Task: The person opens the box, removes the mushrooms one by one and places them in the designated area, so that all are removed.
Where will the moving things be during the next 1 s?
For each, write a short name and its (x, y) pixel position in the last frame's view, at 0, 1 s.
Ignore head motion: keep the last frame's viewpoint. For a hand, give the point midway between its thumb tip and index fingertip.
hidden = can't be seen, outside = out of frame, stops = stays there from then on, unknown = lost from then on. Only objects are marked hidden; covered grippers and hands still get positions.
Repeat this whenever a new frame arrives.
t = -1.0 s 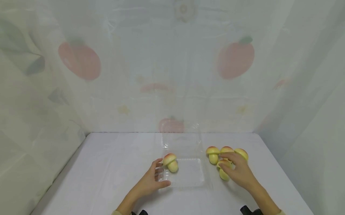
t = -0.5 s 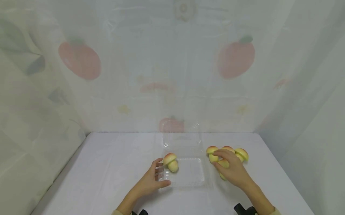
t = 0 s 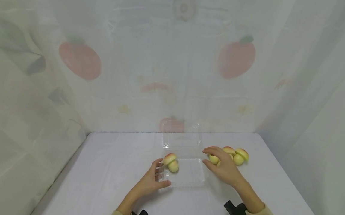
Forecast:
right hand: (199, 158) (181, 158)

